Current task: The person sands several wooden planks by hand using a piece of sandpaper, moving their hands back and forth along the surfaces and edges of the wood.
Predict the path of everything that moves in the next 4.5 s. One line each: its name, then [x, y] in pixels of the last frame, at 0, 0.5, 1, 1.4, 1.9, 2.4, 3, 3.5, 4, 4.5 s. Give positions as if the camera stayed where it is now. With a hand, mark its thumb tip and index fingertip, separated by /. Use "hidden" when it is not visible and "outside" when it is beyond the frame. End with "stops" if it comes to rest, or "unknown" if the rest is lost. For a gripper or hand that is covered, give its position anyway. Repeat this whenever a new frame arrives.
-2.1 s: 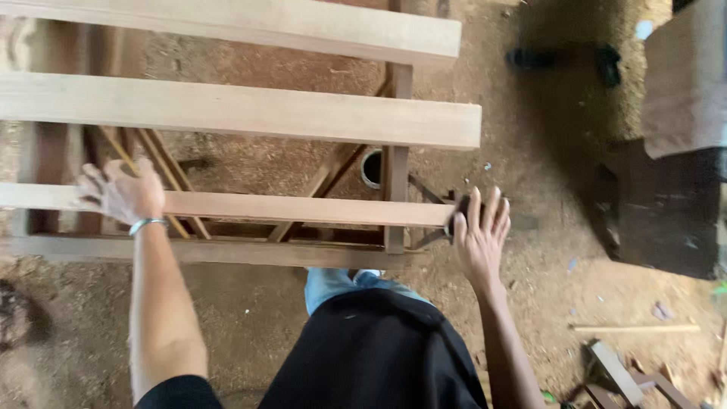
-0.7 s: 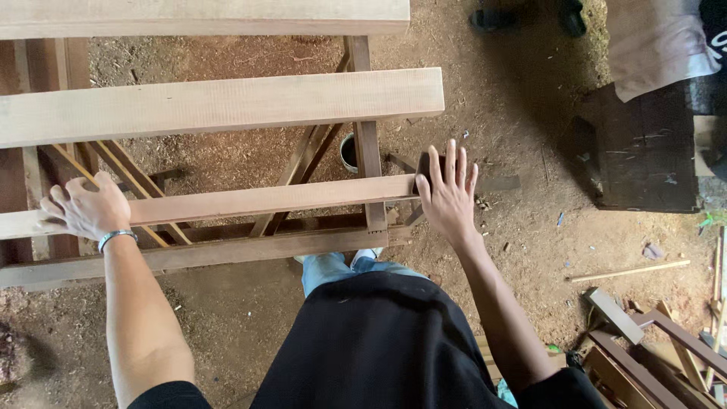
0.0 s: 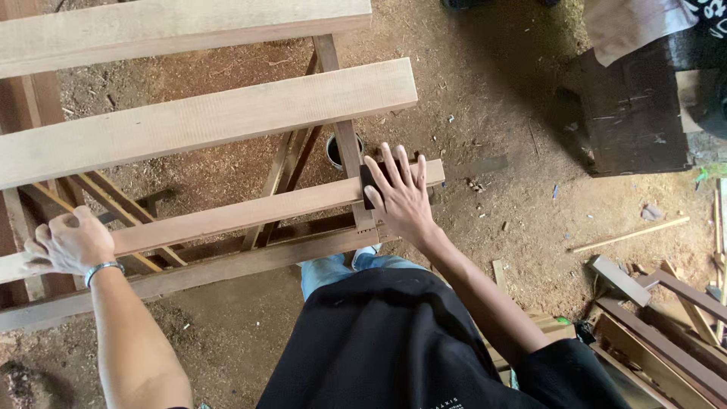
dark sandpaper piece: [378, 183] [358, 180] [318, 197] [388, 170] [406, 171] [374, 184] [386, 170] [244, 199] [137, 257] [273, 226]
narrow wooden plank: [148, 236] [145, 235] [146, 235] [156, 235] [158, 233] [166, 230] [168, 231] [151, 241] [133, 252] [149, 253]
left hand: [79, 209]/[72, 216] [78, 209]/[76, 215] [80, 207]/[76, 211] [90, 212]/[89, 217] [97, 207]/[99, 212] [95, 204]/[103, 212] [94, 210]/[98, 214] unknown
right hand: [366, 188]/[369, 155] [343, 196]/[343, 161] [306, 205]/[306, 169] [370, 168]/[376, 136] [393, 171]/[397, 142] [371, 183]/[365, 160] [379, 170]/[387, 139] [235, 205]/[232, 173] [122, 268]/[114, 235] [259, 227]/[263, 194]

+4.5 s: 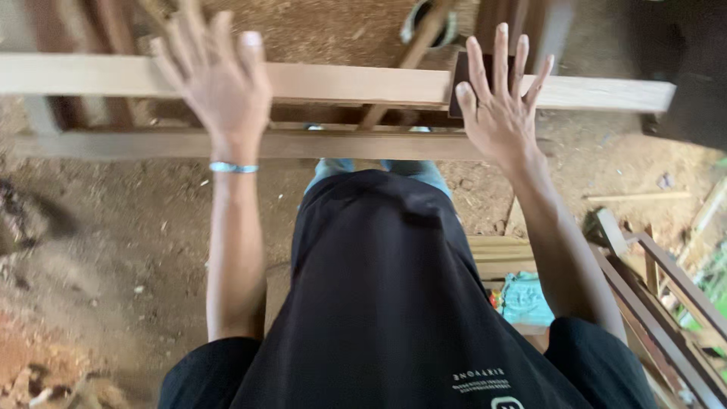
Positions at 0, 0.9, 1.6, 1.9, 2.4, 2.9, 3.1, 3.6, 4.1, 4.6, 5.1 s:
dark sandpaper piece: [479, 85] [632, 77] [461, 89] [368, 82] [411, 100] [635, 93] [625, 98] [562, 105] [488, 114] [400, 124] [391, 151]
narrow wooden plank: [290, 82] [279, 83] [280, 81] [285, 80] [304, 89] [316, 94] [307, 111] [349, 123] [331, 130] [335, 133] [340, 151]
left hand: [242, 33]/[222, 12] [206, 34]/[234, 55] [241, 37]/[252, 63] [260, 42]/[263, 58] [261, 48]/[268, 60] [248, 58]/[261, 73] [265, 75]/[267, 91] [279, 89]/[281, 116] [286, 97]/[285, 115] [391, 125]/[382, 92] [416, 164]/[400, 115]
right hand: [466, 82]/[476, 38] [626, 72]/[642, 35] [446, 91]/[462, 47] [347, 95]/[356, 43] [384, 114]/[392, 70] [632, 92]/[644, 62] [626, 77]/[652, 54] [573, 66]/[558, 83] [528, 79]/[518, 70] [377, 140]/[371, 101] [447, 145]/[447, 124]

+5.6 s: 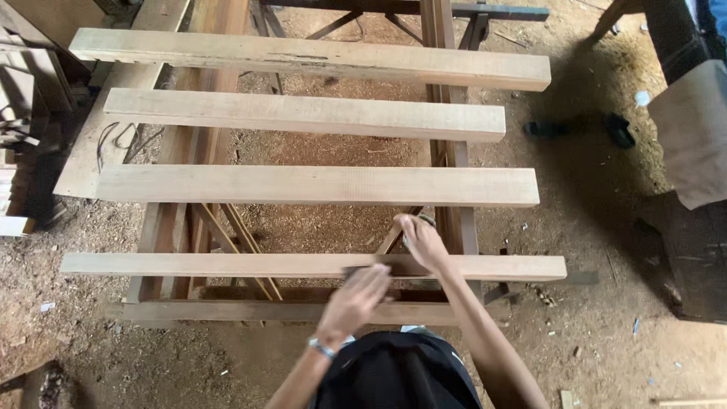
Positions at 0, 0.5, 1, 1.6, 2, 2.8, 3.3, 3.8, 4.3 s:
dark sandpaper piece: [363, 279] [390, 273] [357, 260] [294, 269] [255, 278] [303, 261] [255, 244] [253, 245] [277, 248]
narrow wooden plank: [312, 266] [339, 272] [337, 265] [299, 271] [320, 268] [314, 267] [295, 249] [303, 247] [304, 244]
left hand: [386, 287]/[387, 274] [412, 271]/[402, 251] [383, 252]/[368, 238] [319, 259]/[315, 247] [282, 274]/[279, 258] [328, 254]/[320, 241] [283, 236]/[270, 225] [278, 235]/[267, 220] [290, 249]/[286, 228]
right hand: [404, 217]/[398, 218] [418, 232]/[413, 236] [413, 228]/[412, 235] [385, 228]/[397, 246] [405, 223]/[406, 234] [399, 213]/[404, 230] [389, 199]/[392, 213] [384, 201]/[385, 215] [375, 199]/[378, 215]

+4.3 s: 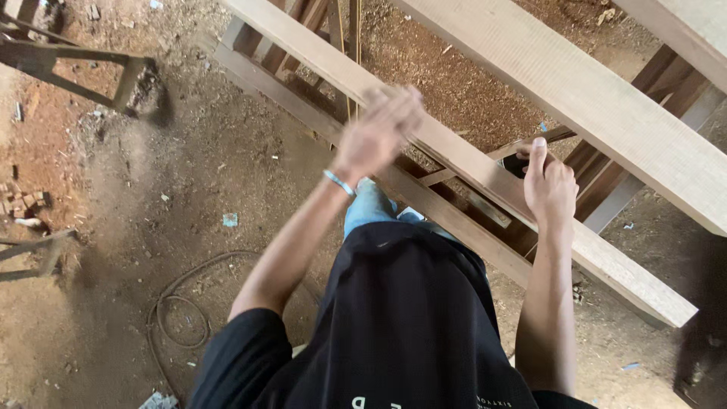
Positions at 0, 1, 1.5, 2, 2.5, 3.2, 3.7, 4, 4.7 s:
dark sandpaper piece: [390, 109] [383, 85] [296, 34] [356, 101] [319, 44] outside outside outside outside
narrow wooden plank: [418, 125] [407, 119] [408, 117] [403, 130] [399, 119] [377, 110] [366, 108] [373, 111] [388, 112]
left hand: [401, 119]/[415, 93] [407, 88]/[405, 92] [323, 41]/[323, 19] [372, 121]/[387, 100] [341, 45]/[347, 51] outside/[257, 7] outside outside/[240, 7] outside
right hand: [542, 137]/[518, 151] [536, 142]/[519, 165] [536, 139]/[517, 148] [479, 116]/[473, 119] [437, 89]/[442, 126] [432, 87]/[427, 102] [425, 85]/[419, 107] [430, 91]/[425, 106] [449, 92]/[440, 111]

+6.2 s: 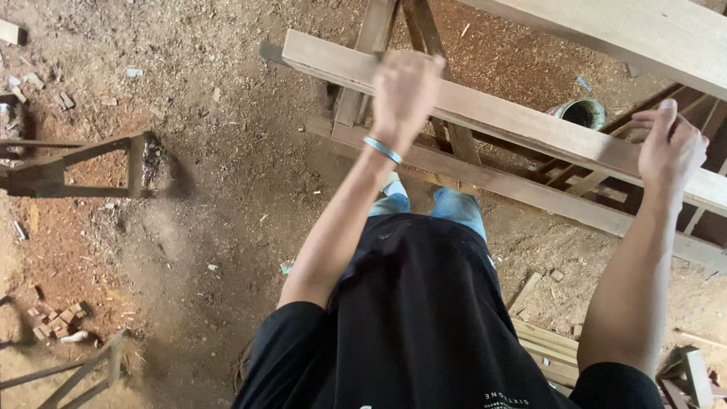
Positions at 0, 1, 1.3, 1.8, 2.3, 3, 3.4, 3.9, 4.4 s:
dark sandpaper piece: [403, 70] [385, 97] [303, 67] [440, 100] [435, 80] [538, 144] [365, 68] [308, 61] [303, 50]
narrow wooden plank: [551, 134] [574, 154] [581, 153] [585, 144] [577, 141] [605, 147] [598, 149] [567, 131] [560, 137]
left hand: [419, 69]/[420, 68] [407, 117]/[420, 92] [334, 55]/[319, 31] [466, 118]/[468, 87] [463, 70]/[449, 55] [555, 157]/[554, 132] [391, 79]/[387, 49] [332, 67]/[326, 39] [327, 65]/[332, 51]
right hand: [674, 109]/[635, 124] [657, 106]/[626, 129] [656, 105]/[625, 128] [670, 97]/[638, 113] [660, 99]/outside [642, 113]/[677, 71] [651, 114]/[660, 90] [656, 83]/[649, 91] [642, 96]/[627, 108]

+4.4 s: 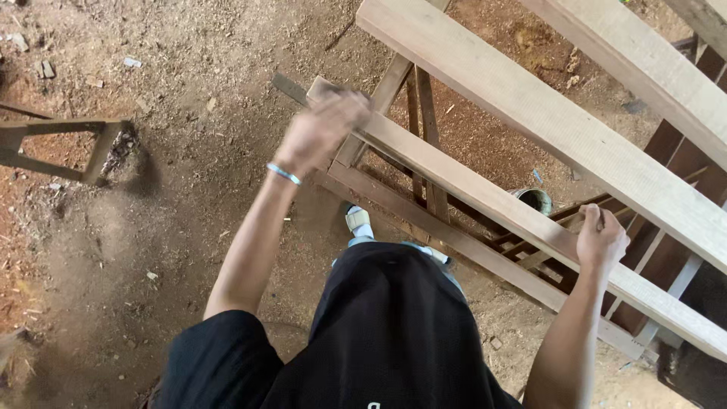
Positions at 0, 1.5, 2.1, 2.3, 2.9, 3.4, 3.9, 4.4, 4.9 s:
dark sandpaper piece: [341, 105] [504, 185] [407, 108] [493, 176] [632, 273] [674, 312] [639, 298] [547, 243] [483, 211]
narrow wooden plank: [528, 224] [560, 224] [569, 233] [573, 242] [617, 271] [614, 273] [608, 279] [582, 263] [601, 282]
left hand: [358, 122]/[363, 111] [508, 201]/[524, 189] [428, 114]/[415, 93] [509, 196]/[515, 173] [627, 300]/[650, 285] [663, 328]/[691, 324] [636, 320]/[658, 305] [554, 264]/[569, 246] [490, 227]/[504, 207]
right hand: [593, 206]/[581, 213] [617, 198]/[584, 202] [616, 204]/[588, 203] [628, 221]/[614, 206] [716, 360]/[726, 348] outside outside [696, 288]/[675, 283] [568, 233]/[564, 220]

